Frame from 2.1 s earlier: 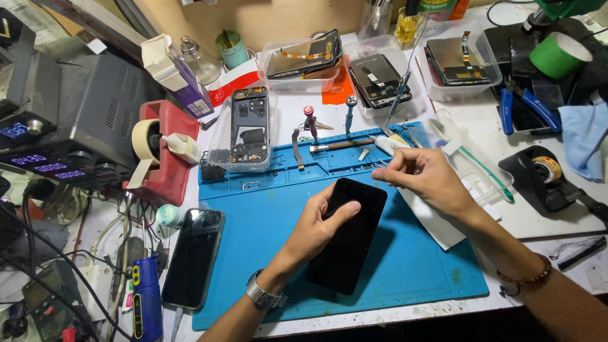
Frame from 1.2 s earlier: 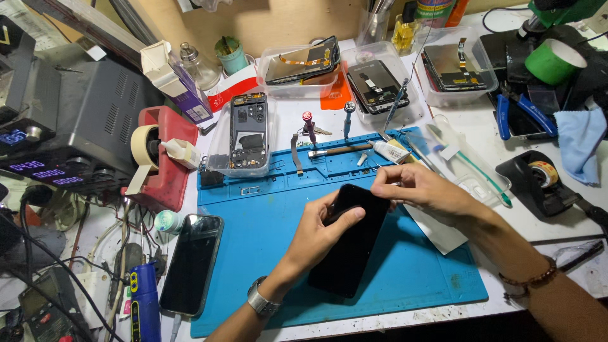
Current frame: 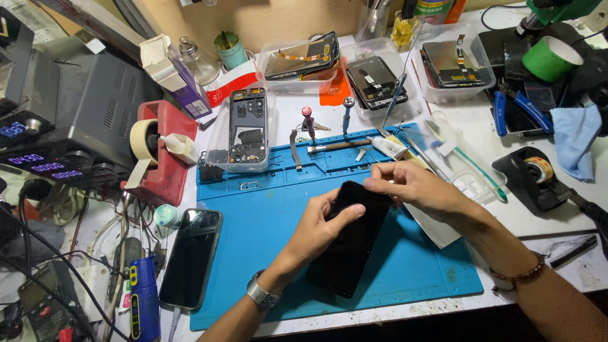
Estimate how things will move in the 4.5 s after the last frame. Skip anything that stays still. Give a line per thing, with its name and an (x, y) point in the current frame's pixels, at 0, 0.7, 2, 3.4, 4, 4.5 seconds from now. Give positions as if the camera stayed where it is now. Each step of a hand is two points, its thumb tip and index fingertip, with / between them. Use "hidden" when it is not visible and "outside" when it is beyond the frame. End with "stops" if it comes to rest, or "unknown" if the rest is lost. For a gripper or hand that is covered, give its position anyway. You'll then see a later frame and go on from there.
black smartphone: (349, 239) (350, 240) (351, 245) (338, 224) (352, 223) (356, 239)
left hand: (370, 205)/(368, 204) (373, 208)/(370, 207) (373, 216)/(372, 213) (344, 181)/(345, 185) (358, 192)/(358, 184) (375, 223)/(374, 212)
right hand: (365, 186)/(381, 195) (377, 170)/(368, 138) (361, 197)/(378, 206) (373, 169)/(358, 173) (372, 169)/(369, 181) (364, 194)/(368, 191)

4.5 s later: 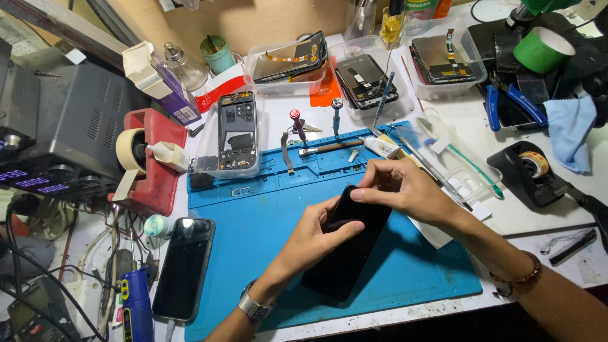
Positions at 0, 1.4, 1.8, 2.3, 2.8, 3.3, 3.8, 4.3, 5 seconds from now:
black smartphone: (347, 243) (344, 242) (345, 243) (344, 245) (348, 249) (347, 250) (349, 258) (322, 164) (311, 182)
left hand: (366, 226)/(364, 215) (364, 219)/(364, 203) (366, 222)/(366, 204) (363, 226)/(362, 217) (369, 229)/(368, 226) (368, 230)/(366, 229) (371, 240)/(372, 226) (243, 170)/(293, 155) (312, 182)/(306, 167)
right hand: (354, 197)/(358, 194) (357, 187)/(348, 190) (350, 185)/(355, 196) (356, 189)/(359, 199) (357, 204)/(360, 200) (359, 207)/(360, 201) (351, 199)/(353, 209) (380, 153)/(369, 156) (357, 181)/(350, 182)

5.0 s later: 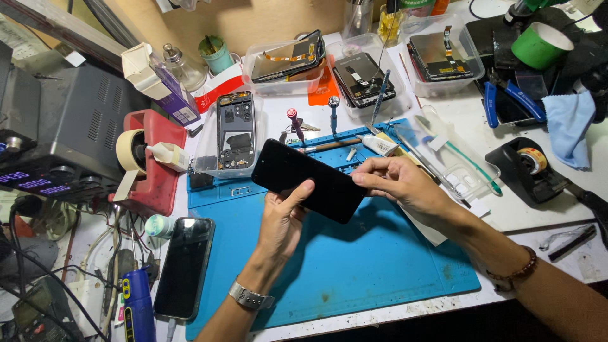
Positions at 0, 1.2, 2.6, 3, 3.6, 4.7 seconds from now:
black smartphone: (310, 181) (304, 181) (327, 192) (318, 188) (319, 190) (345, 213)
left hand: (311, 182)/(305, 167) (303, 178)/(297, 170) (329, 191)/(322, 178) (320, 184)/(316, 173) (319, 189)/(315, 176) (338, 192)/(340, 179)
right hand: (355, 180)/(348, 181) (374, 147)/(371, 174) (348, 182)/(362, 196) (355, 193)/(349, 187) (356, 185)/(346, 186) (353, 180)/(353, 187)

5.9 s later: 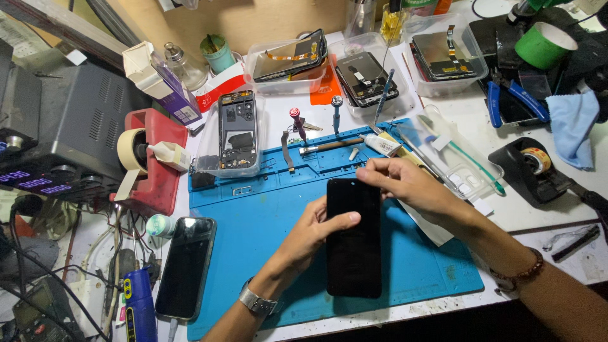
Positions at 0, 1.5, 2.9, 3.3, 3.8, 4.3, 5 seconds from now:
black smartphone: (354, 237) (356, 236) (366, 258) (367, 262) (366, 260) (358, 252) (322, 168)
left hand: (361, 215)/(361, 203) (364, 216)/(359, 209) (377, 245)/(377, 238) (379, 248)/(380, 239) (379, 246)/(379, 238) (372, 233)/(376, 222) (304, 177)/(297, 170)
right hand: (359, 174)/(363, 189) (364, 175)/(370, 187) (352, 201)/(363, 210) (354, 202)/(359, 210) (351, 202)/(361, 209) (357, 199)/(339, 191) (369, 156)/(368, 153)

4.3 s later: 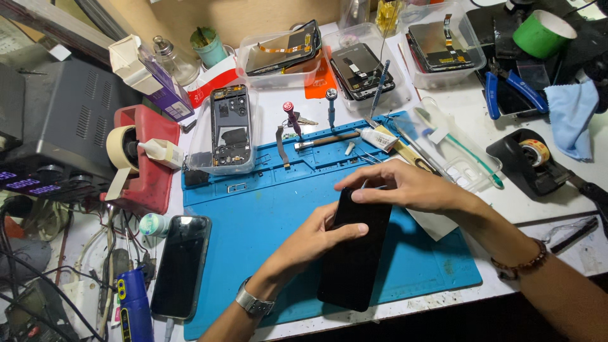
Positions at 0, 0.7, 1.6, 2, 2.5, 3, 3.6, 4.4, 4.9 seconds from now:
black smartphone: (354, 249) (318, 164) (341, 188) (322, 180) (324, 180) (329, 182) (330, 191) (352, 220) (341, 210)
left hand: (369, 230)/(373, 218) (299, 174)/(292, 166) (327, 190)/(324, 187) (306, 181)/(303, 175) (305, 180)/(302, 176) (311, 185)/(306, 181) (314, 179)/(310, 172) (349, 203)/(343, 192) (337, 192)/(333, 185)
right hand: (353, 196)/(334, 187) (365, 150)/(364, 148) (353, 169)/(375, 194) (355, 170)/(364, 183) (362, 169)/(366, 181) (355, 169)/(372, 186) (356, 178)/(371, 198) (351, 172)/(356, 188) (349, 192)/(347, 186)

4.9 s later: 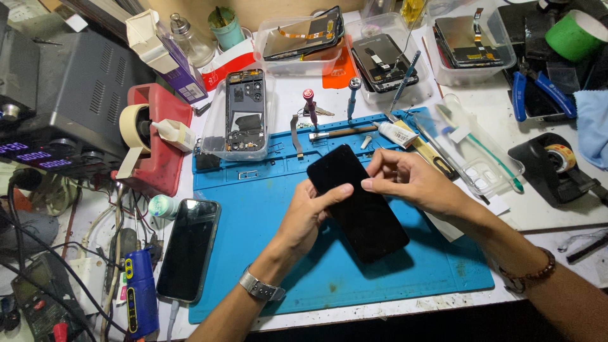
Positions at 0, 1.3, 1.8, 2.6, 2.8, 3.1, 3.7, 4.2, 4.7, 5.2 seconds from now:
black smartphone: (357, 204) (335, 186) (321, 171) (340, 195) (342, 196) (341, 194) (349, 204) (350, 207) (354, 209) (363, 236)
left hand: (355, 186)/(350, 178) (310, 161)/(323, 160) (290, 153)/(303, 161) (316, 161)/(314, 186) (311, 160)/(332, 168) (306, 155)/(335, 153) (315, 161)/(340, 173) (308, 156)/(324, 181) (355, 193)/(357, 178) (378, 218)/(371, 210)
right hand: (367, 187)/(365, 180) (345, 249)/(330, 170) (363, 200)/(362, 133) (363, 218)/(341, 156) (366, 204)/(343, 149) (354, 229)/(324, 187) (367, 217)/(335, 168) (356, 227)/(323, 184) (369, 217)/(331, 173) (355, 187)/(350, 170)

